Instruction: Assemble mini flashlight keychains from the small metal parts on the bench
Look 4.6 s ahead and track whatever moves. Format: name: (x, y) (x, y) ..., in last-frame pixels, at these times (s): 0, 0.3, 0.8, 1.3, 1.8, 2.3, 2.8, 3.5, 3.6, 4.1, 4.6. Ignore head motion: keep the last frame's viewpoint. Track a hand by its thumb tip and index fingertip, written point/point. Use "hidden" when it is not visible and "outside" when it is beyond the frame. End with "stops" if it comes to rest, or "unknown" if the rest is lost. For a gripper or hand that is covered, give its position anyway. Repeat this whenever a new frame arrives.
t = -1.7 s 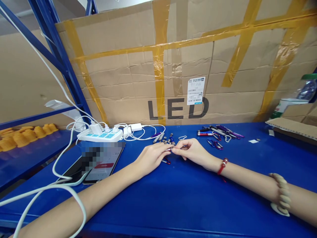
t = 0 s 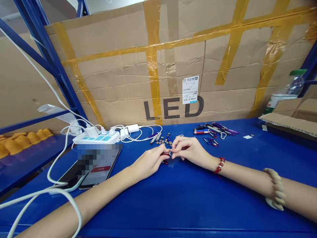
red mini flashlight with carabiner: (167, 153) (166, 153) (164, 152) (165, 149) (165, 149) (165, 149) (165, 149) (165, 149) (165, 149) (165, 149) (164, 145)
left hand: (167, 155)/(167, 158) (166, 154)/(165, 158) (166, 153)/(165, 155) (167, 152)/(171, 149) (167, 151)/(171, 150) (166, 151)/(171, 150) (165, 150)/(169, 152) (166, 151)/(171, 146) (165, 151)/(170, 146) (165, 150)/(168, 147) (164, 148)/(168, 144)
right hand: (171, 154)/(173, 157) (169, 156)/(174, 157) (167, 153)/(176, 155) (167, 148)/(174, 153) (167, 147)/(174, 155) (167, 147)/(173, 154) (167, 146)/(169, 156) (167, 145)/(171, 158) (167, 145)/(171, 158) (167, 147)/(170, 160) (169, 147)/(167, 142)

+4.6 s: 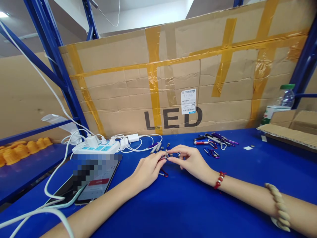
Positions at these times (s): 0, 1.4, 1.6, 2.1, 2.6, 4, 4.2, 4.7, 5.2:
red mini flashlight with carabiner: (164, 157) (166, 166) (166, 165) (166, 164) (161, 157) (155, 157) (155, 158) (155, 155) (161, 155)
left hand: (165, 160)/(169, 155) (167, 166)/(167, 170) (167, 165)/(166, 169) (168, 165)/(168, 168) (164, 158)/(164, 157) (160, 155)/(159, 152) (161, 155)/(159, 153) (159, 154)/(159, 151) (163, 156)/(166, 155)
right hand: (169, 159)/(167, 154) (169, 166)/(178, 169) (168, 166)/(177, 168) (168, 164)/(174, 164) (169, 156)/(171, 159) (168, 166)/(162, 161) (169, 161)/(166, 159) (170, 161)/(167, 160) (171, 154)/(169, 155)

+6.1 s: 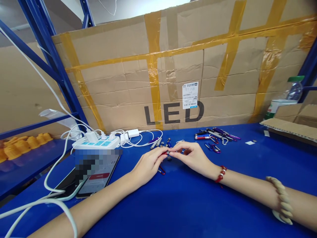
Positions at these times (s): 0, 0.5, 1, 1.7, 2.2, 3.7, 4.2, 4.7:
red mini flashlight with carabiner: (165, 153) (164, 152) (165, 155) (166, 158) (165, 157) (156, 151) stops
left hand: (165, 154)/(172, 150) (164, 153)/(170, 150) (165, 156)/(170, 156) (166, 159)/(170, 159) (167, 158)/(169, 158) (161, 150)/(162, 149) stops
right hand: (170, 153)/(169, 153) (170, 154)/(168, 154) (174, 154)/(171, 158) (171, 158)/(175, 162) (170, 156)/(175, 160) unknown

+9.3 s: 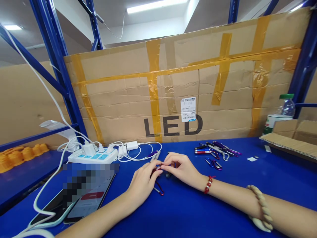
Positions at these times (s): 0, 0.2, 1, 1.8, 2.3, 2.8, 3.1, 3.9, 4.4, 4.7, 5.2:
left hand: (160, 169)/(164, 166) (159, 166)/(163, 165) (160, 169)/(165, 170) (162, 172)/(167, 169) (162, 171)/(167, 166) (162, 171)/(166, 163) (161, 169)/(167, 166) (159, 166)/(164, 164) (159, 166)/(165, 167) (160, 168)/(163, 177) (163, 174)/(168, 175)
right hand: (162, 166)/(164, 168) (162, 166)/(161, 168) (163, 168)/(165, 172) (163, 171)/(169, 174) (162, 169)/(168, 172) (161, 168)/(169, 172) (161, 167)/(169, 172) (162, 165)/(161, 161) (163, 166)/(165, 168) (163, 169)/(167, 171) (164, 174)/(170, 176)

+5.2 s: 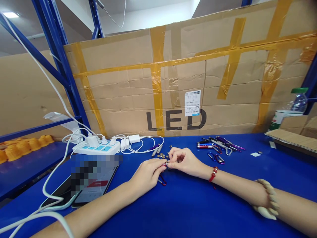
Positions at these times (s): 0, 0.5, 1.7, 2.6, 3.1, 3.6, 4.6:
red mini flashlight with carabiner: (164, 164) (157, 157) stops
left hand: (165, 165)/(170, 167) (161, 157)/(163, 156) (158, 153)/(161, 154) stops
right hand: (166, 166)/(173, 168) (168, 150)/(173, 156) (164, 158)/(167, 149) (164, 159)/(164, 149) (165, 160)/(165, 150) (165, 159)/(166, 151) (166, 157)/(164, 153)

